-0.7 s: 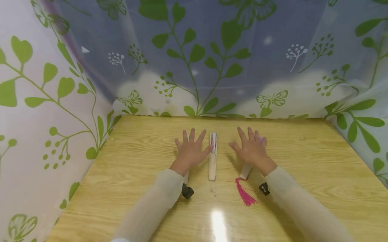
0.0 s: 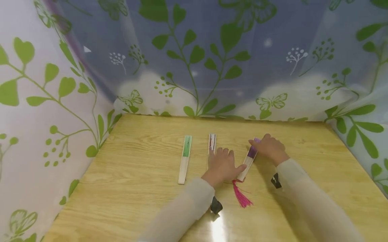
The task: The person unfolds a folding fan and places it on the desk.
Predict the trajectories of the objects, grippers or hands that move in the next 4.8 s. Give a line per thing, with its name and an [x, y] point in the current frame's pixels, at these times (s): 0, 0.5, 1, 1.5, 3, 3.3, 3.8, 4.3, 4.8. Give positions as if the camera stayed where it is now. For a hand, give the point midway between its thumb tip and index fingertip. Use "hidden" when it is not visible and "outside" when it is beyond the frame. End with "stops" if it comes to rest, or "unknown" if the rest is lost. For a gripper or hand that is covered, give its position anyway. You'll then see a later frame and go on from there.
purple folding fan with pink tassel: [249, 160] [248, 158] [245, 157] [240, 147] [219, 153] [220, 153] [219, 151] [219, 148] [217, 145]
left hand: [236, 157] [239, 167] [237, 169] [233, 162] [218, 165] [217, 167] [215, 164] [213, 161] [211, 160]
right hand: [255, 140] [248, 147] [247, 145] [240, 135] [222, 141] [223, 141] [223, 140] [224, 139] [226, 139]

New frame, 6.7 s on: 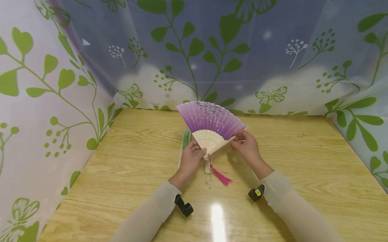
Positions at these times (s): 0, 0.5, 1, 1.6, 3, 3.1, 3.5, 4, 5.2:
purple folding fan with pink tassel: [211, 128] [210, 125] [208, 124] [208, 123] [225, 125] [228, 126] [244, 128] [264, 137] [284, 151]
left hand: [204, 145] [201, 142] [199, 140] [197, 138] [207, 134] [208, 135] [222, 133] [240, 134] [260, 142]
right hand: [231, 138] [230, 140] [230, 141] [231, 146] [237, 161] [239, 162] [247, 164] [258, 169] [274, 173]

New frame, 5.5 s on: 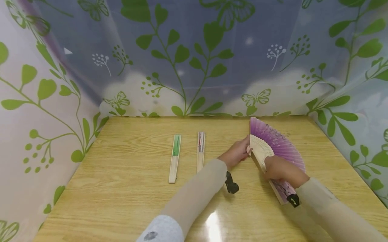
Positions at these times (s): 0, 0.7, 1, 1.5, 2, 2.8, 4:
left hand: [249, 140] [248, 142] [239, 136] [228, 138] [212, 143] [201, 153] [199, 162]
right hand: [265, 172] [266, 168] [262, 162] [247, 147] [230, 139] [209, 142] [200, 145]

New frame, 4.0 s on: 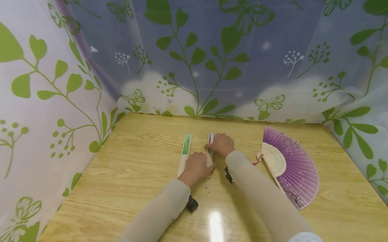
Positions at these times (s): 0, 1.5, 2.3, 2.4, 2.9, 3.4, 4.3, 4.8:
white folding fan with red blossoms: [210, 155] [215, 147] [217, 144] [217, 145] [215, 147] [215, 146] stops
left hand: [208, 162] [214, 155] [215, 152] [214, 153] [212, 156] stops
right hand: [210, 146] [215, 138] [218, 133] [218, 134] [218, 137] stops

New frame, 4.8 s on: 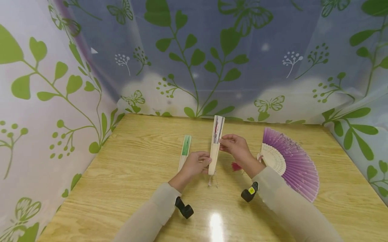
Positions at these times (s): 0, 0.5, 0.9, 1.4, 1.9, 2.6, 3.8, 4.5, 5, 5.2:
white folding fan with red blossoms: [215, 145] [216, 142] [216, 140] [215, 139] [213, 136] stops
left hand: [210, 155] [209, 154] [210, 153] [209, 152] [204, 149] [202, 148] [196, 145] stops
right hand: [219, 138] [221, 138] [224, 137] [223, 139] [224, 142] [223, 145] [225, 153] [225, 157] [227, 160] [225, 162]

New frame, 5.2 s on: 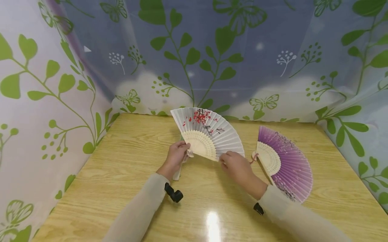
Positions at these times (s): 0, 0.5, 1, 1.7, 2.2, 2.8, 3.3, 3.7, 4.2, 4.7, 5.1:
white folding fan with red blossoms: [207, 132] [211, 134] [216, 138] [223, 150] [224, 151] [225, 153] [225, 156] stops
left hand: [191, 142] [193, 140] [195, 140] [202, 142] [204, 144] [204, 147] [204, 147] [205, 145] [203, 139] [188, 141] [180, 145]
right hand: [221, 161] [219, 167] [216, 172] [212, 178] [212, 178] [212, 178] [212, 178] [212, 175] [211, 168] [203, 155] [196, 150]

